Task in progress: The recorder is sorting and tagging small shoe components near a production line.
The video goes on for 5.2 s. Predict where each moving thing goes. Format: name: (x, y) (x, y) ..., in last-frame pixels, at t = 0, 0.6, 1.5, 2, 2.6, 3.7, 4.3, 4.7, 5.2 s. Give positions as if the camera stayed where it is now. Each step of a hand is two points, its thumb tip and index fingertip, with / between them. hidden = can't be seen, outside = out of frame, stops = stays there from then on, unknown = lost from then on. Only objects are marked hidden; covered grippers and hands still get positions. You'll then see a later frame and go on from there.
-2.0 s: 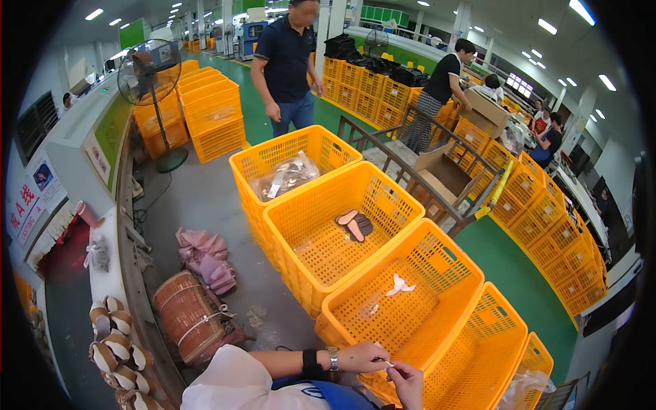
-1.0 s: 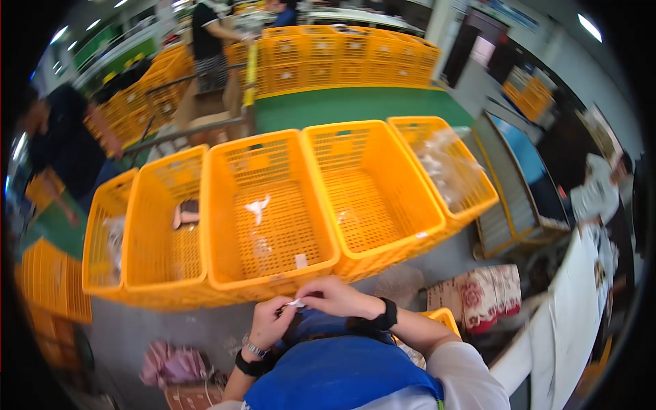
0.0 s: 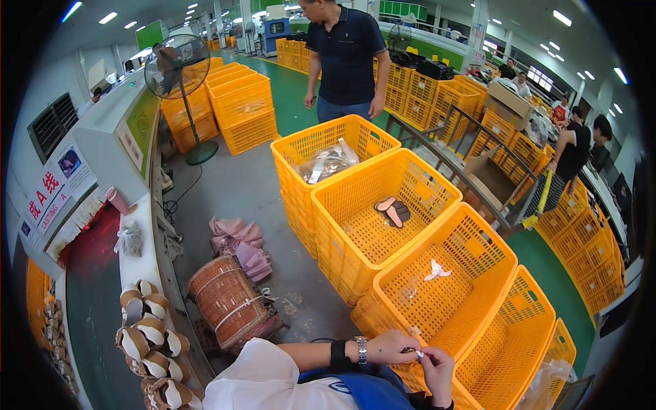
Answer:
small white tag with metal clip: (419, 354) (421, 355) (436, 325) (375, 286) (307, 243) (353, 256) (349, 257) (349, 258) (347, 263)
left hand: (415, 355)/(415, 353) (417, 355)/(419, 354) (429, 322)/(432, 319) (379, 291)/(376, 287) (304, 245)/(307, 244) (351, 258)/(353, 256) (346, 260)/(349, 258) stops
right hand: (420, 356)/(420, 350) (426, 359)/(427, 355) (439, 326)/(438, 322) (383, 287)/(382, 283) (313, 245)/(312, 240) unknown

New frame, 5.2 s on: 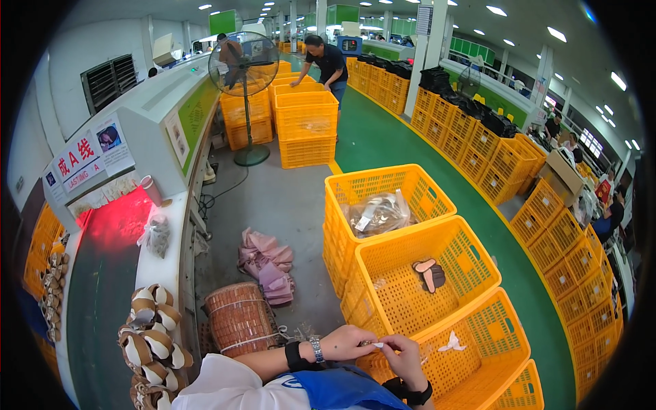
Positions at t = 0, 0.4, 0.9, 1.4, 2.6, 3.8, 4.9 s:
small white tag with metal clip: (376, 345) (374, 346) (375, 347) (377, 348) (405, 348) (389, 345) (377, 342)
right hand: (382, 345)/(382, 341) (378, 345)/(378, 341) (381, 348)/(380, 343) (382, 349)/(381, 344) (409, 352)/(409, 350) (390, 349)/(391, 344) (383, 345)/(382, 341)

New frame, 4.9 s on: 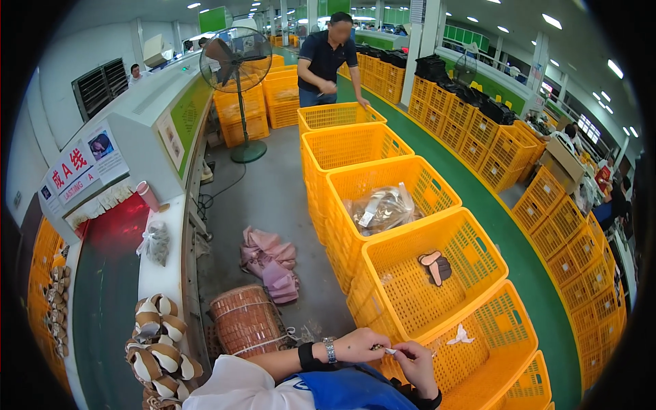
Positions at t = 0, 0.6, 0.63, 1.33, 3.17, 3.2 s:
small white tag with metal clip: (390, 351) (381, 334) (382, 334) (318, 288) (247, 183) (246, 181)
left hand: (385, 351)/(387, 351) (375, 335)/(377, 334) (375, 335)/(377, 334) (313, 291)/(318, 288) (246, 186)/(248, 186) (245, 184)/(246, 184)
right hand: (395, 353)/(394, 349) (387, 336)/(387, 332) (387, 336)/(387, 332) (325, 288)/(324, 285) (251, 177)/(249, 176) (249, 176)/(247, 175)

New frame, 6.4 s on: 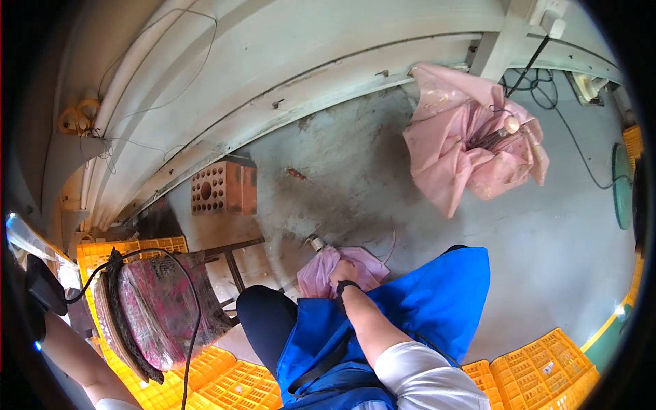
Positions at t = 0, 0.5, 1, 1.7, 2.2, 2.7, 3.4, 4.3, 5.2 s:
lilac folding umbrella: (336, 271) (419, 129) (432, 114) (523, 130) (523, 130) hidden hidden hidden hidden
right hand: (342, 269)/(348, 262) (411, 155)/(434, 137) (443, 174)/(457, 154) unknown

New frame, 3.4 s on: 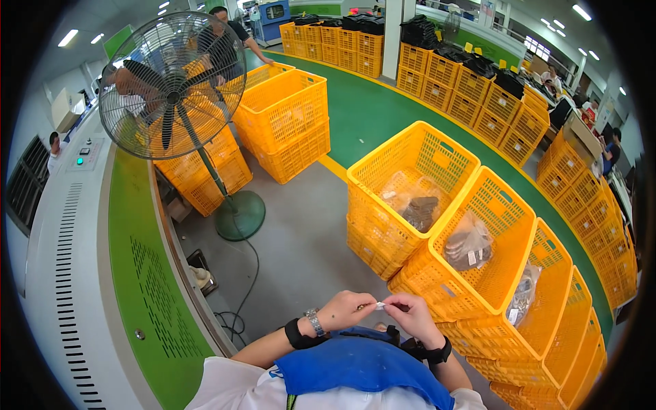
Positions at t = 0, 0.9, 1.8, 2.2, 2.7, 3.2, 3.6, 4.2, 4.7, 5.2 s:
small white tag with metal clip: (379, 305) (392, 297) (396, 307) (394, 308) (382, 309) (359, 307) (371, 307) (374, 301) (377, 297) (415, 297)
left hand: (375, 307)/(375, 306) (387, 300)/(387, 297) (394, 310)/(394, 308) (392, 312)/(394, 308) (378, 312)/(378, 311) (354, 296)/(351, 280) (375, 297)/(362, 268) (382, 304)/(388, 267) (381, 303)/(383, 296) (412, 300)/(411, 301)
right hand: (386, 308)/(383, 305) (399, 300)/(396, 297) (403, 308)/(400, 305) (400, 311)/(398, 308) (388, 309)/(385, 307) (368, 307)/(367, 304) (382, 305)/(379, 302) (382, 303)/(381, 300) (389, 299)/(388, 297) (421, 303)/(421, 301)

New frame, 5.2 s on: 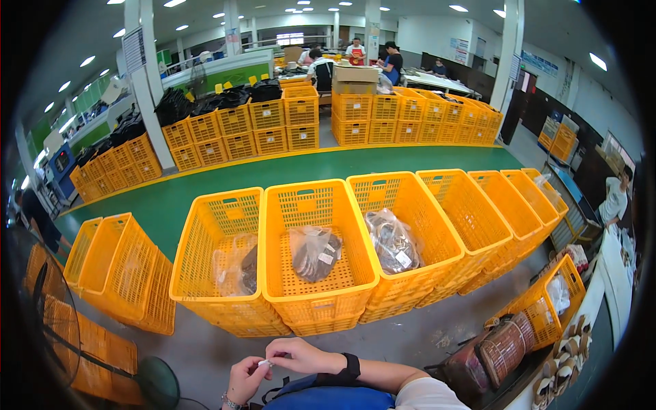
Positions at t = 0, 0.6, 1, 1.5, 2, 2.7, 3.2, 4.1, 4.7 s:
small white tag with metal clip: (263, 363) (240, 376) (266, 403) (276, 368) (248, 397) outside outside (158, 392) (159, 393)
left hand: (265, 366)/(267, 365) (239, 386)/(241, 382) (259, 404)/(259, 397) (272, 370)/(270, 360) (248, 396)/(241, 393) outside outside (164, 397)/(156, 397) (168, 397)/(159, 399)
right hand: (271, 363)/(270, 362) (243, 370)/(239, 370) (264, 397)/(259, 398) (278, 365)/(273, 364) (245, 391)/(243, 390) outside outside (153, 386)/(151, 387) (158, 392)/(151, 391)

